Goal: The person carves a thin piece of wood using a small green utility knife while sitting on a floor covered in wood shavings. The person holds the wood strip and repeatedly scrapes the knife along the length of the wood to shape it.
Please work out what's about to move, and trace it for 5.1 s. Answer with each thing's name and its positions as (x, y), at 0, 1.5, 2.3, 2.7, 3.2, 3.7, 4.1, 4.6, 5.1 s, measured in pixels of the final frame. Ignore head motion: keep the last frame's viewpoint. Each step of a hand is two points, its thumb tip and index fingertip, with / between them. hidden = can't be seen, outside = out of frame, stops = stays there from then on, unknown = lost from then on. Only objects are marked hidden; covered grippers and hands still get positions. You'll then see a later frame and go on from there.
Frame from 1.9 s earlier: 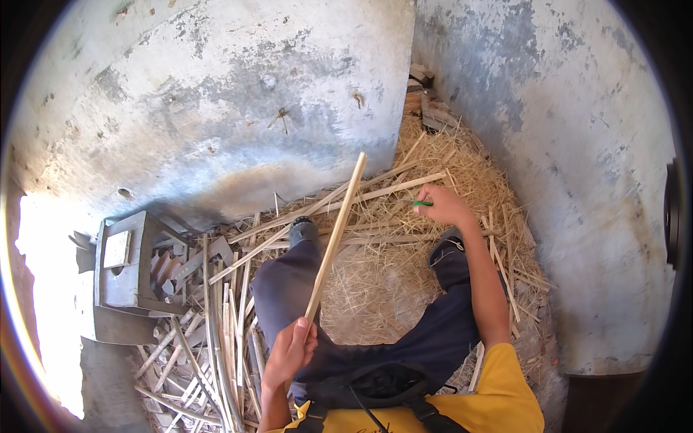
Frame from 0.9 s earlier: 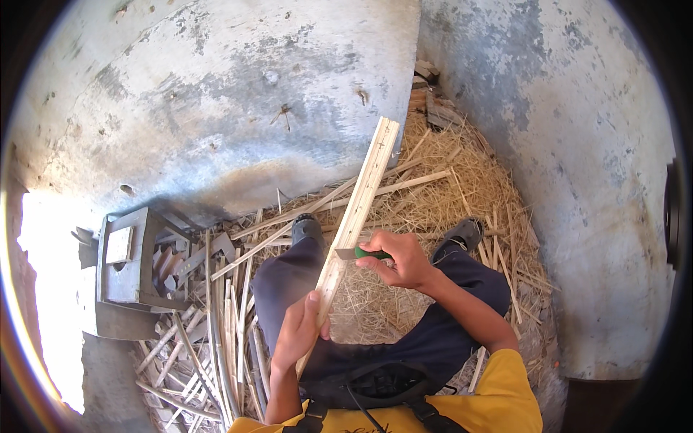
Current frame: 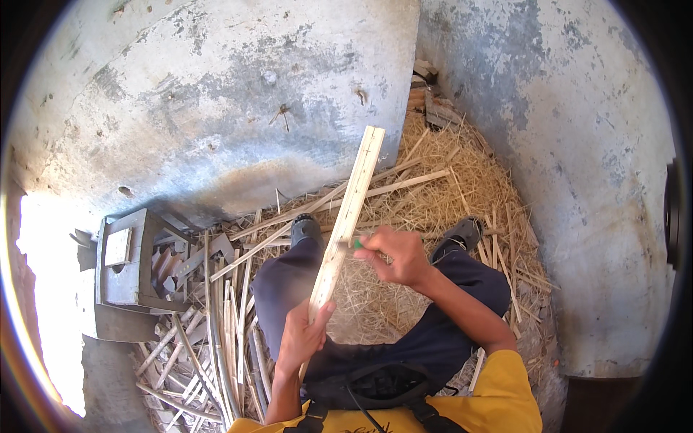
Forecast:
thin wood strip: (336, 253) (335, 253) (333, 261) (355, 299) (334, 261) (337, 245) stops
green utility knife: (361, 245) (360, 263) (368, 225) (462, 153) (402, 209) (370, 252) stops
left hand: (331, 303)/(330, 315) (322, 299)/(326, 322) (324, 307)/(324, 326) (330, 339)/(327, 346) (331, 302)/(315, 308) (334, 290)/(319, 297) (337, 291)/(328, 292) (337, 295)/(330, 287) (336, 294)/(330, 293)
right hand: (359, 249)/(368, 239) (350, 274)/(359, 262) (364, 238)/(371, 229) (441, 145)/(446, 155) (389, 213)/(398, 205) (358, 264)/(371, 247) (358, 268)/(371, 249) stops

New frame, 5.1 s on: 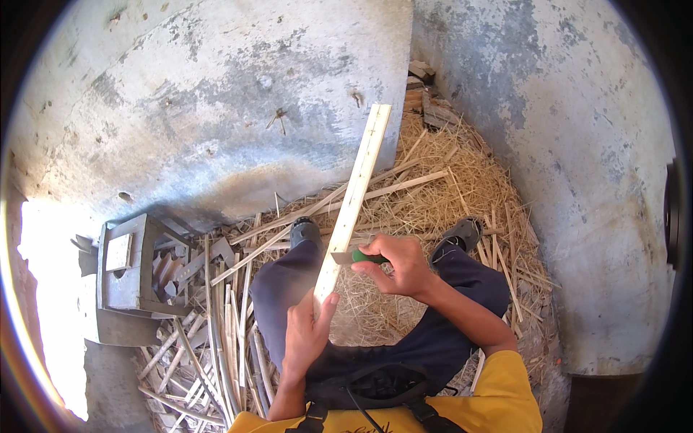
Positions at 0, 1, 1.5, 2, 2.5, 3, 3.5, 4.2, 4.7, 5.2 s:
thin wood strip: (338, 247) (349, 292) (323, 260) (339, 247) (338, 248) (337, 249) (335, 268) (342, 259) (368, 252) (358, 245)
green utility knife: (365, 257) (446, 166) (388, 223) (364, 257) (362, 255) (361, 255) (403, 200) (413, 190) (424, 189) (397, 220)
left hand: (334, 296)/(328, 295) (331, 335)/(322, 338) (323, 305)/(309, 313) (335, 295)/(318, 301) (334, 296)/(317, 305) (333, 298)/(318, 307) (331, 313)/(318, 317) (340, 303)/(324, 306) (376, 266)/(361, 267) (377, 256)/(369, 254)
right hand: (354, 267)/(368, 255) (424, 158)/(429, 167) (373, 232)/(383, 219) (351, 270)/(363, 254) (351, 265)/(365, 252) (350, 265)/(364, 252) (389, 199)/(399, 196) (397, 193)/(394, 186) (404, 191)/(403, 184) (390, 226)/(394, 215)

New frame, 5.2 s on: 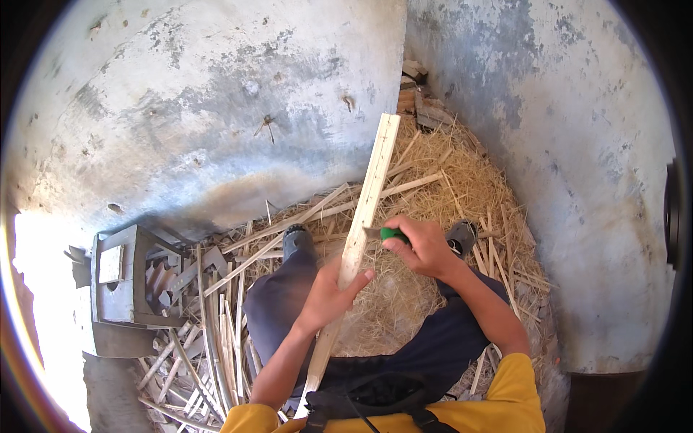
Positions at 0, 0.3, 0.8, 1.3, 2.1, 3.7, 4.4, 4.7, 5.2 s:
thin wood strip: (351, 260) (349, 259) (347, 260) (349, 270) (346, 277) (351, 308) (358, 284) (358, 284) (347, 281)
green utility knife: (391, 234) (382, 248) (379, 244) (399, 194) (422, 192) (474, 153) (443, 183) (461, 169) (432, 175)
left hand: (371, 272)/(363, 268) (364, 277)/(362, 273) (353, 274)/(351, 269) (354, 283)/(349, 278) (362, 274)/(346, 275) (349, 323)/(346, 306) (367, 293)/(355, 278) (360, 296)/(354, 279) (354, 292)/(348, 282)
right hand: (384, 241)/(388, 228) (374, 259)/(378, 242) (371, 254)/(375, 239) (394, 200)/(398, 193) (412, 195)/(414, 193) (458, 147)/(459, 150) (425, 179)/(423, 181) (449, 164)/(447, 166) (430, 183)/(435, 170)

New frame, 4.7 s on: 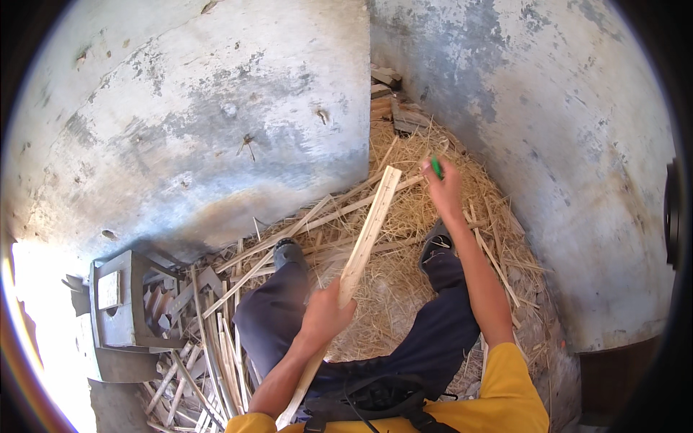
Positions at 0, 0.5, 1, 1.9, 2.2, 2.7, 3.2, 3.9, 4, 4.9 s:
thin wood strip: (346, 288) (335, 286) (334, 283) (336, 284) (334, 293) (321, 306) (353, 276) (354, 275) (353, 276) (328, 275)
green utility knife: (436, 168) (407, 176) (383, 220) (384, 210) (394, 197) (416, 181) (412, 193) (412, 199) (407, 202) (365, 241)
left hand: (349, 299)/(342, 283) (343, 295)/(336, 287) (343, 289)/(334, 289) (340, 300)/(327, 283) (338, 306)/(326, 293) (330, 321)/(314, 317) (363, 292)/(342, 283) (352, 275)/(358, 294) (349, 272)/(355, 294) (336, 277)/(337, 288)
right hand: (423, 163)/(423, 167) (405, 184)/(409, 171) (373, 228)/(380, 216) (374, 215)/(381, 206) (376, 207)/(384, 200) (406, 176)/(410, 175) (389, 186)/(389, 177) (391, 196)/(390, 181) (386, 197)/(386, 180) (355, 250)/(360, 236)

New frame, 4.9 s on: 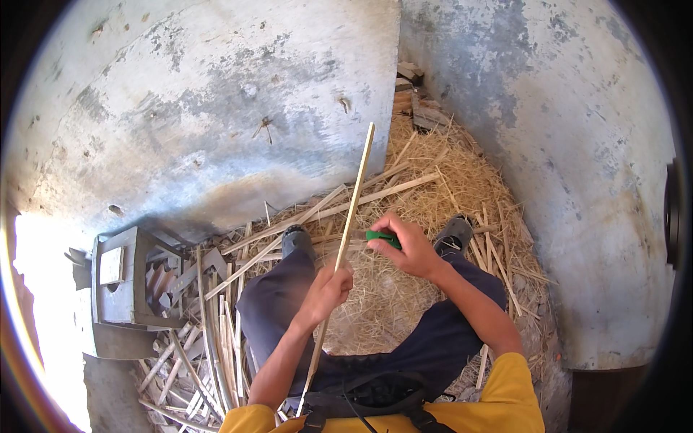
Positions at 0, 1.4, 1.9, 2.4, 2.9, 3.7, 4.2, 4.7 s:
thin wood strip: (338, 267) (341, 273) (338, 290) (358, 264) (347, 265) (341, 265) (343, 269) (338, 279)
green utility knife: (380, 236) (385, 208) (447, 180) (424, 200) (398, 215) (373, 245) (381, 228) (397, 177)
left hand: (347, 270)/(347, 281) (348, 274)/(344, 278) (348, 297)/(335, 299) (371, 264)/(353, 267) (366, 269)/(357, 277) (349, 267)/(347, 272) (348, 272)/(342, 270) (345, 284)/(338, 280)
right hand: (369, 244)/(375, 230) (377, 210)/(383, 202) (438, 169)/(440, 174) (403, 193)/(401, 180) (390, 219)/(388, 211) (366, 256)/(368, 241) (373, 235)/(378, 223) (387, 181)/(392, 178)

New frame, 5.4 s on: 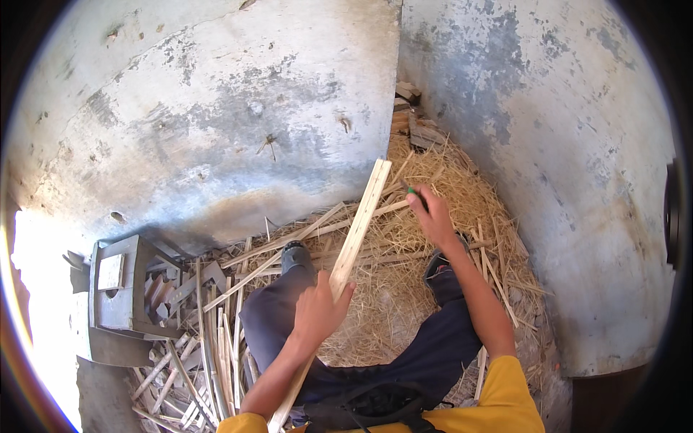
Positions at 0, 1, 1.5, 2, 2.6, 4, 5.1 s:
thin wood strip: (336, 285) (341, 288) (352, 306) (382, 293) (382, 306) (372, 309) (375, 303)
green utility knife: (416, 195) (381, 231) (438, 206) (428, 226) stops
left hand: (350, 285)/(329, 288) (348, 291)/(345, 290) (362, 317)/(349, 307) (375, 324)/(429, 322) outside (318, 292)/(308, 264) outside
right hand: (407, 198)/(408, 197) (370, 243)/(374, 237) (429, 180)/(420, 185) (414, 213)/(413, 215) (419, 210)/(417, 214) (409, 211)/(409, 213) (407, 210)/(407, 214)

